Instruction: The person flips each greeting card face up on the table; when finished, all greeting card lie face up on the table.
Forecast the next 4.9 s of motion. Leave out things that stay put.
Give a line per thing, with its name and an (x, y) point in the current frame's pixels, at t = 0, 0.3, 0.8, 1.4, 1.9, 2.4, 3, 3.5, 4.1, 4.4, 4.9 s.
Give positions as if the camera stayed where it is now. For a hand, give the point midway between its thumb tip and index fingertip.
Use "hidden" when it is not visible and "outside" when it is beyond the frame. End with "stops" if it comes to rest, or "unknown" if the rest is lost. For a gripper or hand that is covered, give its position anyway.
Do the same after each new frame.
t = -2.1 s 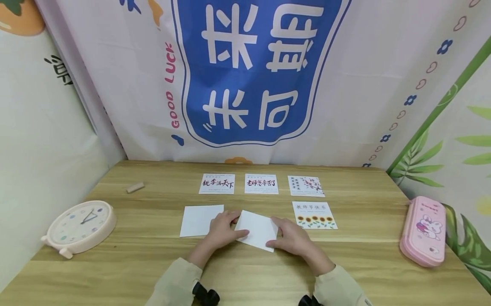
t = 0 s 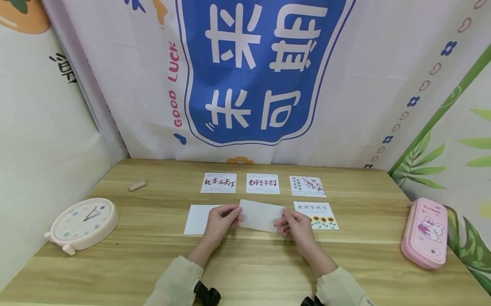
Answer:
left hand: (235, 208) (235, 209) (238, 213) (246, 218) (246, 218) (245, 217) (236, 209) (200, 206) (183, 219) stops
right hand: (274, 213) (272, 214) (273, 215) (269, 218) (270, 218) (272, 218) (261, 213) (229, 207) (215, 229) stops

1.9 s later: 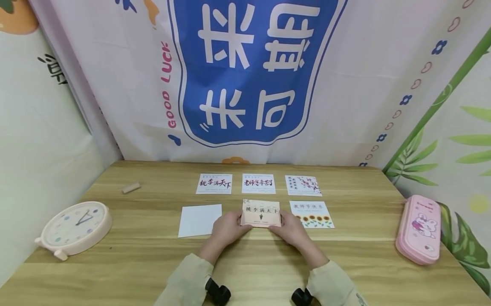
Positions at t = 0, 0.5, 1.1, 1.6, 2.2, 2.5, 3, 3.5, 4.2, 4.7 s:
white greeting card with red calligraphy: (200, 220) (200, 220) (200, 220) (200, 220) (201, 222) (201, 222) (202, 222) (204, 219) (201, 213) (202, 210)
left hand: (242, 219) (241, 218) (232, 210) (195, 207) (179, 221) (180, 218) (182, 219) (177, 222) (174, 213) (171, 207)
right hand: (266, 218) (268, 219) (257, 213) (225, 208) (211, 230) (210, 230) (209, 227) (210, 221) (213, 213) (217, 209)

